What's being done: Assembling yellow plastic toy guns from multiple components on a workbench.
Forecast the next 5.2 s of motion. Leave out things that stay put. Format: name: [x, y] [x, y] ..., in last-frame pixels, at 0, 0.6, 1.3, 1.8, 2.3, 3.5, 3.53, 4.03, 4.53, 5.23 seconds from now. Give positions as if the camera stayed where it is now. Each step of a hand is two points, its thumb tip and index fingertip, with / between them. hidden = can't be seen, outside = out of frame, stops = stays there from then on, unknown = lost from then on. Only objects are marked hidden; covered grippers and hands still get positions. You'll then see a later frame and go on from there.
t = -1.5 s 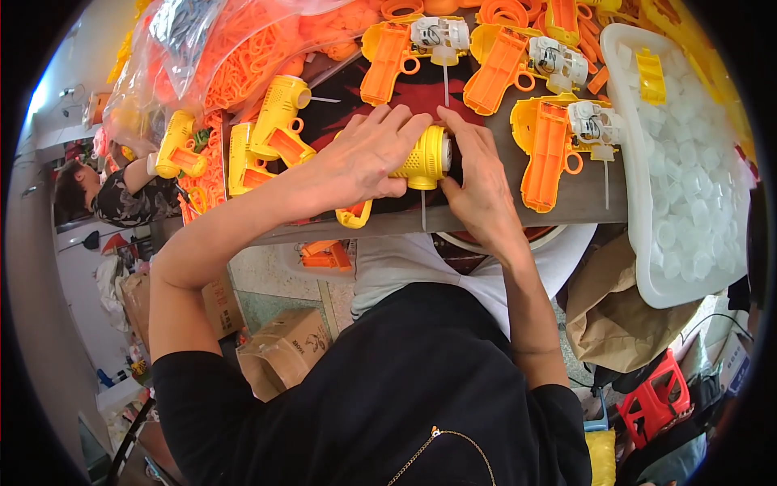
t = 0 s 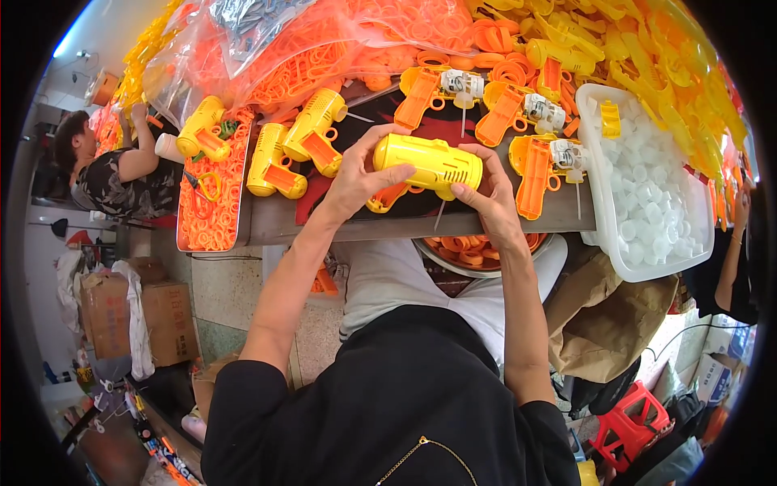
toy gun body with orange grip and white motor: [410, 182] [422, 196] [408, 170] [393, 172] [398, 165] [226, 125] [235, 122] [262, 138] stops
toy gun body with orange grip and white motor: [431, 87] [431, 87] [431, 87] [431, 87] [431, 87] [431, 87] [431, 87] [431, 87] [433, 90] [418, 166]
yellow toy gun half shell: [425, 162] [424, 182] [408, 184] [372, 169] [381, 164] [230, 109] [240, 107] [273, 125] [276, 131] [276, 131]
left hand: [413, 175]/[408, 135] [430, 205]/[427, 155] [397, 210]/[398, 137] [361, 182]/[345, 84] [376, 164]/[367, 93] [238, 130]/[216, 104] [243, 129]/[226, 101] [316, 142]/[309, 110] [431, 124]/[445, 69] [411, 213]/[427, 149]
right hand: [450, 187]/[461, 150] [418, 196]/[427, 152] [421, 204]/[438, 133] [449, 206]/[458, 149] [446, 205]/[455, 169] [434, 204]/[425, 195] [429, 207]/[421, 199] [466, 215]/[460, 207] [496, 214]/[489, 209] [541, 20]/[538, 9]

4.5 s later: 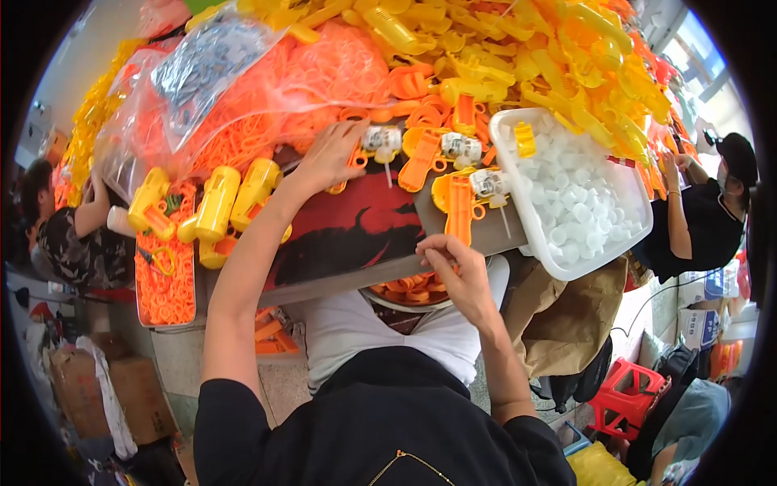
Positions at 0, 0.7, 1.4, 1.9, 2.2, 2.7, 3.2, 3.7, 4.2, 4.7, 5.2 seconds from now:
toy gun body with orange grip and white motor: [358, 143] [351, 219] [353, 223] [326, 236] [326, 236] [336, 251] [338, 252] [341, 248] [364, 259] [347, 236] [314, 216]
yellow toy gun half shell: [392, 30] [392, 30] outside [328, 154] [292, 190] [360, 223] [361, 227] [356, 226] [363, 242] [356, 244] [294, 203]
left hand: [360, 176]/[367, 121] [353, 264]/[358, 202] [357, 268]/[360, 203] [317, 162]/[325, 122] [313, 219]/[311, 153] [356, 244]/[374, 203] [348, 249]/[373, 206] [347, 250]/[351, 187] [363, 268]/[351, 224] [353, 270]/[342, 218] [330, 242]/[310, 188]
right hand: [429, 251]/[423, 247] [455, 55]/[452, 45] [418, 18]/[425, 6] [377, 163]/[334, 166] [411, 243]/[405, 205] [392, 243]/[395, 189] [387, 247]/[389, 195] [374, 241]/[385, 197] [377, 233]/[376, 217] [369, 264]/[377, 199] [368, 262]/[367, 218]

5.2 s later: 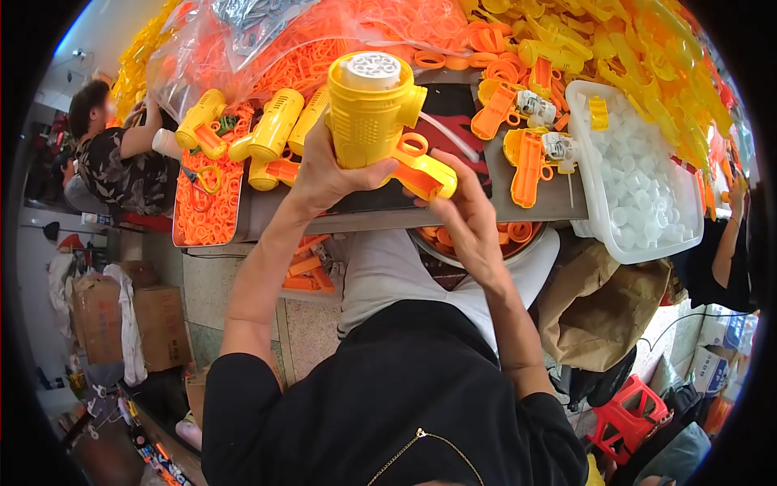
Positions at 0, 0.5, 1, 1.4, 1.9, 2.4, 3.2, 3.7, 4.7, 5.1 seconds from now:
toy gun body with orange grip and white motor: [386, 136] [360, 132] [236, 111] [247, 124] stops
toy gun body with orange grip and white motor: [537, 153] [537, 153] [537, 153] [543, 153] [517, 175] [436, 163] [427, 151] [420, 187] [411, 187] [425, 182]
yellow toy gun half shell: [364, 125] [358, 111] [246, 103] [258, 118] stops
yellow toy gun half shell: hidden hidden hidden hidden hidden hidden [443, 38] [446, 153] [442, 162] [445, 165]
left hand: [398, 167]/[383, 112] [360, 145]/[341, 102] [234, 127]/[243, 92] [368, 127]/[375, 108] [480, 161]/[480, 154] [401, 163]/[399, 145] [423, 108]/[396, 40] [441, 173]/[452, 127] [433, 180]/[449, 143] [432, 181]/[440, 124]
right hand: [433, 196]/[438, 152] [447, 186]/[450, 150] [518, 184]/[526, 167] [507, 195]/[522, 174] [520, 213]/[528, 192] [479, 0]/outside [487, 29]/[487, 34] [490, 178]/[492, 146] [470, 189]/[476, 137] [467, 180]/[482, 144]

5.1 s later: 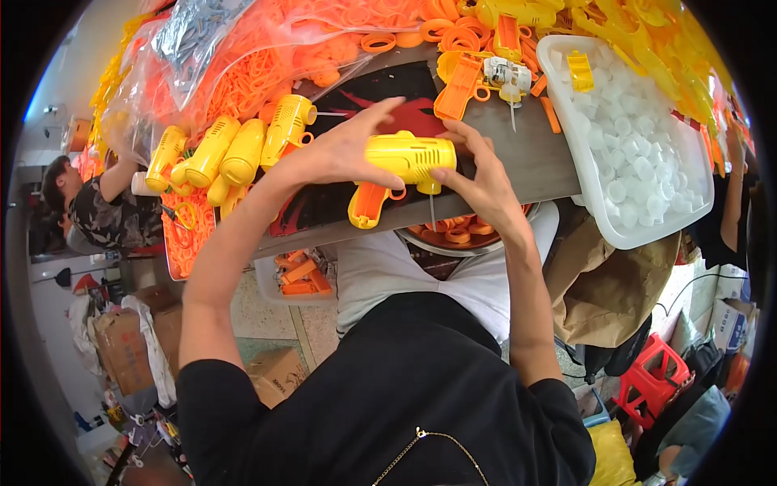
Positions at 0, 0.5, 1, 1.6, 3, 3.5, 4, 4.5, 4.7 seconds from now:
toy gun body with orange grip and white motor: [386, 182] [415, 185] [399, 166] [336, 153] [168, 141] [168, 161] stops
toy gun body with orange grip and white motor: [475, 77] [475, 77] [475, 77] [475, 77] [475, 77] [475, 77] [468, 70] [388, 143] [381, 164]
yellow toy gun half shell: [407, 158] [415, 168] [406, 179] [317, 146] [175, 129] [177, 154] stops
left hand: [393, 181]/[394, 113] [420, 199]/[401, 150] [388, 210]/[371, 141] [352, 189]/[341, 135] [165, 167]/[156, 118] [209, 149]/[204, 112] [463, 114]/[461, 55] [379, 194]/[381, 150] [377, 214]/[369, 174]
right hand: [431, 172]/[443, 127] [422, 165]/[422, 139] [417, 206]/[426, 121] [399, 188]/[399, 151] [453, 173]/[445, 157] [471, 143]/[465, 132] [499, 44]/[499, 35] outside outside

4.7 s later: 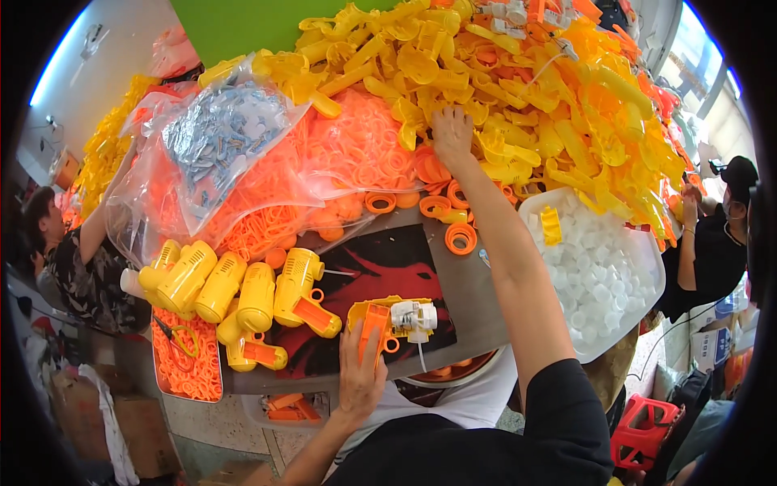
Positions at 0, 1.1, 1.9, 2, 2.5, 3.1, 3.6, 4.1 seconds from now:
toy gun body with orange grip and white motor: [386, 320] [388, 345] [384, 334] [386, 340] [381, 348] [380, 350] [390, 351] [412, 364]
yellow toy gun half shell: hidden [415, 295] [351, 329] [365, 326] [400, 312] [400, 316] [401, 325] [410, 340]
left hand: [379, 360]/[376, 328] [402, 317]/[409, 274] [348, 353]/[346, 302] [359, 347]/[364, 300] [396, 336]/[410, 289] [390, 339]/[406, 299] [397, 347]/[388, 292] [416, 359]/[409, 322]
right hand: [440, 131]/[440, 120] [451, 272]/[432, 269] [410, 319]/[412, 290] [415, 317]/[419, 285] [432, 330]/[427, 283] [429, 333]/[424, 287] [428, 347]/[434, 302] [406, 357]/[407, 309]

